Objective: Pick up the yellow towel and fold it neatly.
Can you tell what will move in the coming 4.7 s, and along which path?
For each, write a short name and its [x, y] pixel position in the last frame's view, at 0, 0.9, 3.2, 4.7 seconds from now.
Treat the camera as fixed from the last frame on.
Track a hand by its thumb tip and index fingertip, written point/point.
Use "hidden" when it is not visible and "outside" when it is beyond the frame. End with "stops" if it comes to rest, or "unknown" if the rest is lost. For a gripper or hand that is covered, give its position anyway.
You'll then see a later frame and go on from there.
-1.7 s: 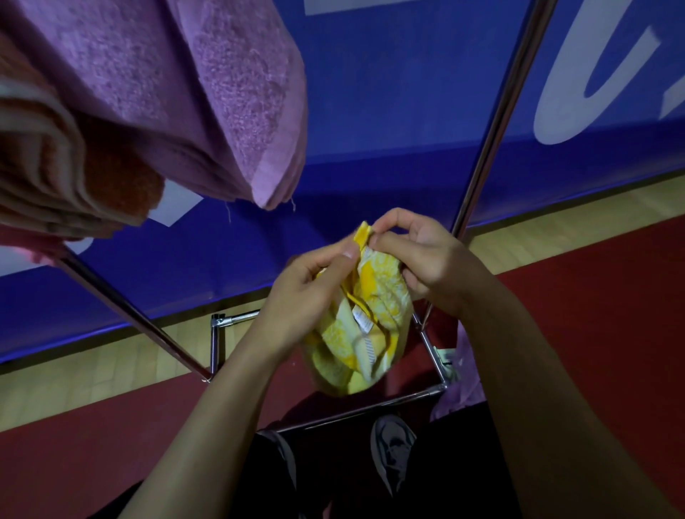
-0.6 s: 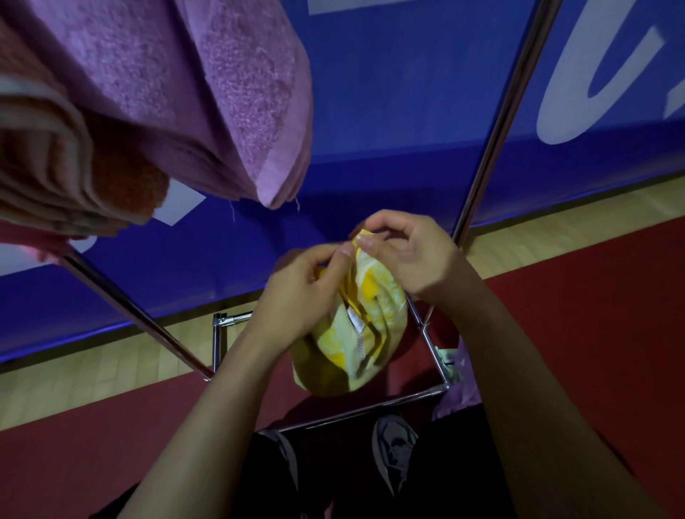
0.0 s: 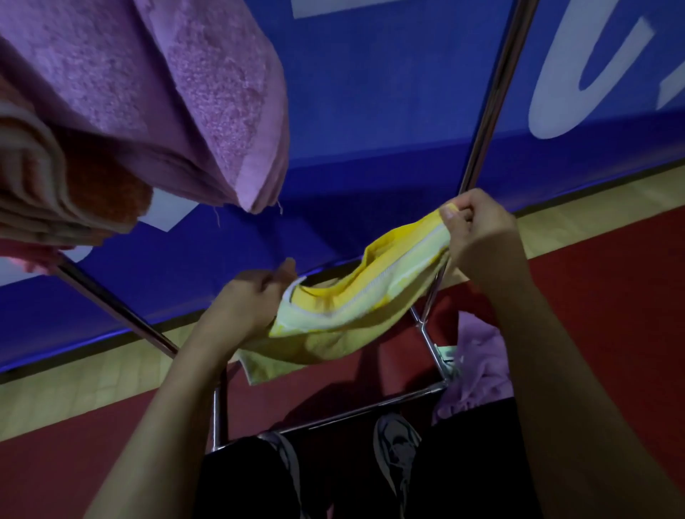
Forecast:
yellow patterned towel: [353, 302] [381, 269] [356, 340] [379, 338]
left hand: [295, 259]/[278, 306] [268, 235]/[288, 244] [349, 222]/[372, 253] [349, 260]/[369, 250]
right hand: [447, 207]/[449, 215] [535, 200]/[524, 208] [378, 249]/[362, 227] [363, 252]/[343, 239]

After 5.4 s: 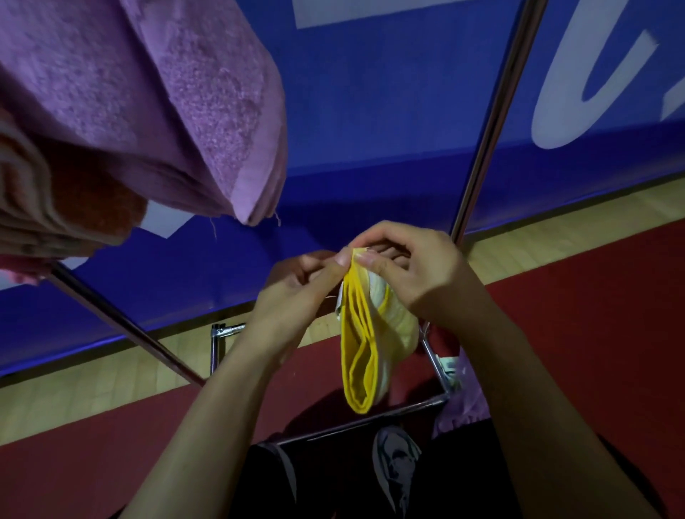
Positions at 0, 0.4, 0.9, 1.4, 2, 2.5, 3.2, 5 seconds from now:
yellow patterned towel: [372, 326] [363, 337] [364, 334] [379, 303] [392, 308] [413, 302] [414, 320] [424, 336]
left hand: [348, 252]/[360, 269] [347, 250]/[362, 263] [373, 282]/[369, 274] [354, 288]/[362, 287] [338, 320]/[334, 304] [364, 322]/[367, 330] [375, 371]/[372, 368] [377, 332]/[385, 338]
right hand: [359, 254]/[353, 249] [357, 256]/[356, 252] [361, 250]/[357, 243] [393, 229]/[395, 239] [402, 255]/[410, 252] [413, 249]/[421, 248] [407, 266]/[418, 264] [423, 253]/[437, 260]

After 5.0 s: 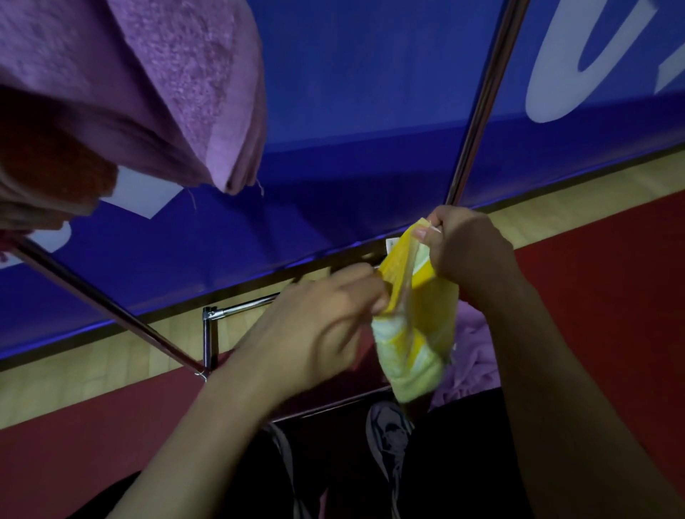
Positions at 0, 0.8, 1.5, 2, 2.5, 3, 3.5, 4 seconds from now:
yellow patterned towel: [415, 310] [374, 272] [370, 275] [379, 297] [365, 287] [353, 241] [368, 274] [355, 283]
left hand: [368, 306]/[376, 311] [321, 237]/[296, 246] [295, 219]/[278, 194] [365, 277]/[387, 262] [323, 238]/[343, 237] [310, 251]/[325, 225] [302, 247]/[314, 214] [326, 255]/[342, 271]
right hand: [415, 228]/[429, 235] [418, 179]/[423, 208] [415, 172]/[390, 196] [446, 166]/[419, 184] [401, 201]/[400, 185] [414, 192]/[426, 143] [431, 210]/[406, 183] [419, 241]/[404, 224]

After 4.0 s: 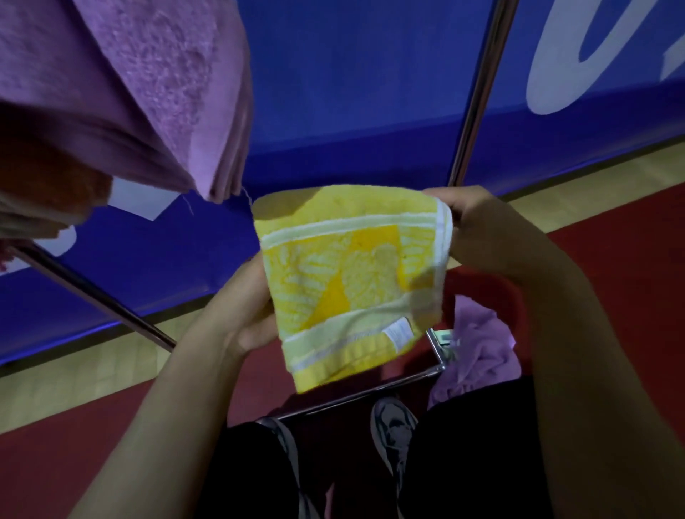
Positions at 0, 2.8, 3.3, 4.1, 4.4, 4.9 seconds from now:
yellow patterned towel: [351, 280] [320, 229] [317, 236] [340, 237] [353, 248] [374, 257]
left hand: [322, 252]/[336, 269] [239, 220]/[292, 220] unknown
right hand: [415, 237]/[399, 221] [407, 225]/[417, 248] [395, 248]/[398, 233] [417, 261]/[400, 265] [431, 251]/[418, 249] [431, 251]/[442, 289]

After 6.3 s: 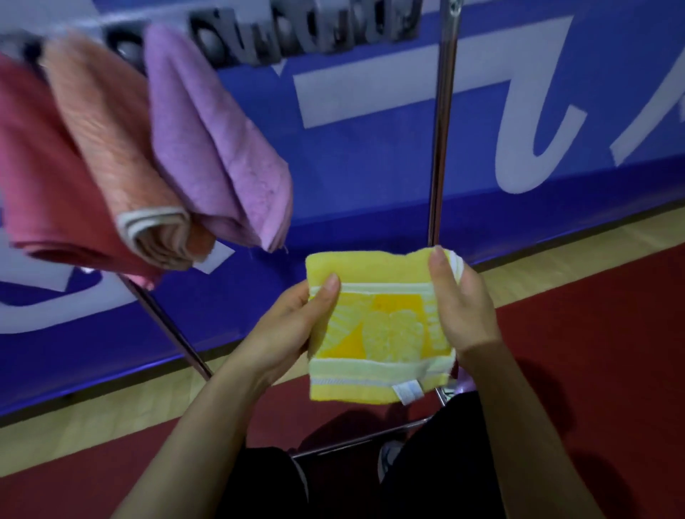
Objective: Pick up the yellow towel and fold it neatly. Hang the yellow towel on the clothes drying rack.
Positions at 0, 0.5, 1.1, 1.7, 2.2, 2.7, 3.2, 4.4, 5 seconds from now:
yellow patterned towel: [380, 324] [352, 345] [307, 233] [309, 125] [314, 139] [314, 130] [317, 144] [291, 149] [292, 151]
left hand: [334, 278]/[356, 303] [349, 243]/[363, 249] [303, 125]/[313, 121] [230, 9]/[226, 26] [234, 50]/[237, 21] [235, 46]/[227, 34] [256, 57]/[271, 76] [327, 174]/[313, 159] [324, 196]/[315, 203]
right hand: [435, 248]/[423, 277] [392, 241]/[375, 252] [281, 89]/[282, 110] outside/[268, 8] [266, 20]/[284, 49] [276, 18]/[285, 38] [259, 15]/[264, 24] [246, 75]/[247, 37] [261, 116]/[264, 16]

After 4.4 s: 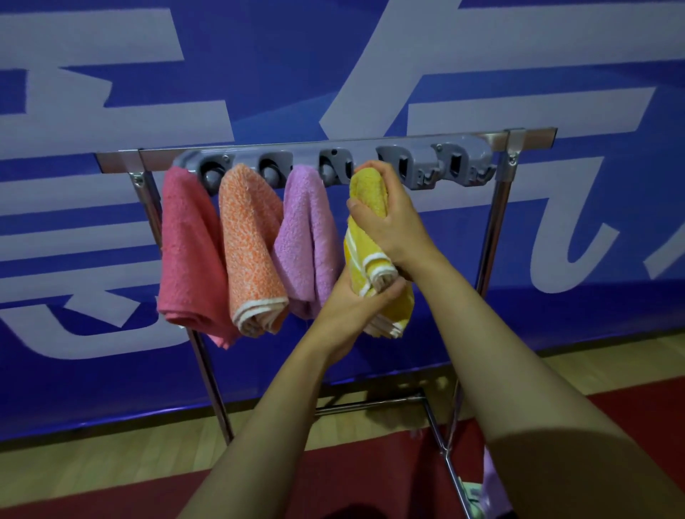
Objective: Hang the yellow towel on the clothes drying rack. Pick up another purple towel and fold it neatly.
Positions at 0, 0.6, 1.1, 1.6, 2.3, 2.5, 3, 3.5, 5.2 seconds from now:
purple towel: [493, 487] [493, 487] [493, 487] [493, 487] [493, 487] [493, 487] [493, 487] [508, 487] [308, 424]
left hand: [403, 281]/[388, 262] [390, 292]/[385, 300] [398, 311]/[393, 312] [400, 337]/[408, 347] [399, 392]/[403, 398] [410, 412]/[413, 420] [419, 459]/[420, 468] [425, 481]/[428, 495] [317, 364]/[312, 366]
right hand: [352, 202]/[358, 177] [356, 230]/[373, 164] [349, 230]/[371, 165] [351, 256]/[379, 220] [380, 342]/[415, 271] [413, 364]/[430, 324] [472, 475]/[469, 475] outside [333, 381]/[346, 427]

